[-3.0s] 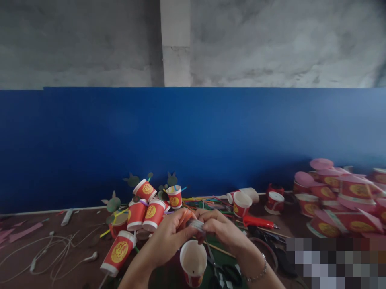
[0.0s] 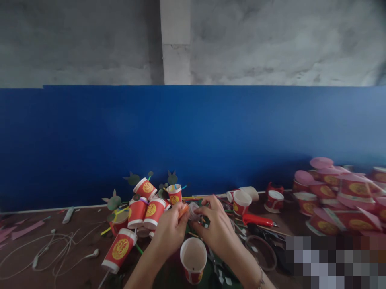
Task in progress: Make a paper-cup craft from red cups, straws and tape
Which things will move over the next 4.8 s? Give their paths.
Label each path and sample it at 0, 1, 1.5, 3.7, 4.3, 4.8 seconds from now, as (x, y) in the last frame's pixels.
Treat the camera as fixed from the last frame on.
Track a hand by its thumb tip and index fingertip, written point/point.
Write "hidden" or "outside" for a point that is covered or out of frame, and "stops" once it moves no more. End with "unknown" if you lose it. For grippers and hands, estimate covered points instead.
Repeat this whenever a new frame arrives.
bundle of orange straws: (182, 211) (180, 211) (180, 212) hidden (190, 217) hidden
right hand: (195, 222)/(193, 217) (197, 224)/(193, 213) (196, 218)/(191, 215) (196, 214)/(196, 220) stops

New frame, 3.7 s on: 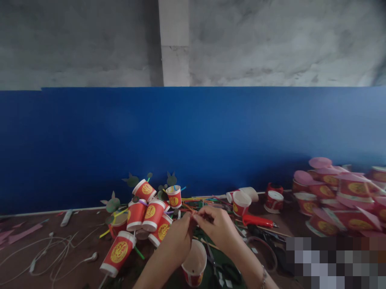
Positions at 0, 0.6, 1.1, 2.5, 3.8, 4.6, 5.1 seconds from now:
right hand: (195, 215)/(196, 222) (195, 214)/(199, 222) (197, 214)/(194, 216) (198, 216)/(195, 220) (197, 215)/(191, 217) (198, 211)/(193, 214) (197, 222)/(190, 206)

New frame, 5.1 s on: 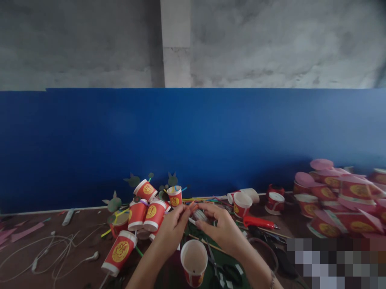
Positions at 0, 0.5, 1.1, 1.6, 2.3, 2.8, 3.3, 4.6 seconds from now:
bundle of orange straws: (188, 214) (187, 214) (177, 233) (178, 230) (179, 239) (178, 242) (180, 243) (193, 253)
left hand: (191, 209)/(191, 219) (192, 210)/(192, 220) (192, 210)/(193, 218) (189, 206)/(188, 220) (193, 212)/(191, 231) (192, 215)/(191, 234) (197, 219)/(193, 241) (212, 244)/(201, 276)
right hand: (198, 222)/(190, 206) (201, 224)/(190, 208) (200, 226)/(191, 207) (199, 227)/(190, 205) (200, 227)/(193, 212) (201, 228)/(195, 228) (201, 230)/(199, 221) (202, 224)/(196, 206)

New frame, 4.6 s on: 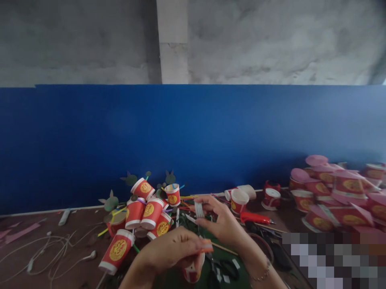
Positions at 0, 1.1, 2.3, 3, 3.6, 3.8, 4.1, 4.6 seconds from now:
bundle of orange straws: (190, 250) (187, 247) (180, 235) (191, 244) (179, 216) (178, 213) stops
left hand: (209, 241)/(198, 272) (202, 235)/(191, 258) (193, 213)/(188, 237) (209, 237)/(195, 259) (187, 206)/(186, 220) (183, 201)/(182, 215) (184, 200)/(182, 210) (186, 201)/(183, 211)

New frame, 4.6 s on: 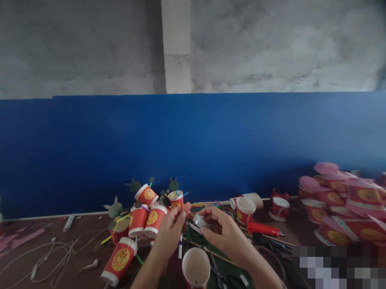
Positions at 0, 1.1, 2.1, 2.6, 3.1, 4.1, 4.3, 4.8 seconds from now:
small roll of clear tape: (198, 222) (197, 217) (205, 215) (202, 215) (202, 221) (197, 224) stops
bundle of orange straws: (182, 220) (177, 246) (196, 245) (195, 248) (189, 236) (173, 242) stops
left hand: (190, 209)/(187, 220) (198, 220)/(191, 229) (217, 246)/(203, 250) (214, 244)/(203, 258) (202, 229)/(198, 238) (191, 213)/(190, 219) stops
right hand: (203, 230)/(198, 219) (202, 233)/(194, 211) (205, 208)/(204, 205) (203, 211)/(204, 206) (204, 216)/(202, 207) (202, 233)/(195, 220) stops

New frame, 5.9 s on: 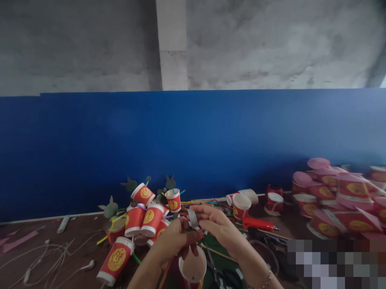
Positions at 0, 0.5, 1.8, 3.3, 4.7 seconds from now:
small roll of clear tape: (192, 218) (191, 217) (200, 227) (196, 224) (181, 216)
bundle of orange straws: (173, 254) (173, 253) (169, 246) (170, 253) (167, 252)
left hand: (205, 231)/(198, 228) (205, 229)/(197, 239) (191, 216)/(188, 218) (200, 222)/(190, 227) (198, 220)/(193, 230)
right hand: (198, 224)/(187, 210) (195, 222)/(189, 206) (204, 235)/(197, 221) (200, 239)/(188, 218) (200, 216)/(193, 208)

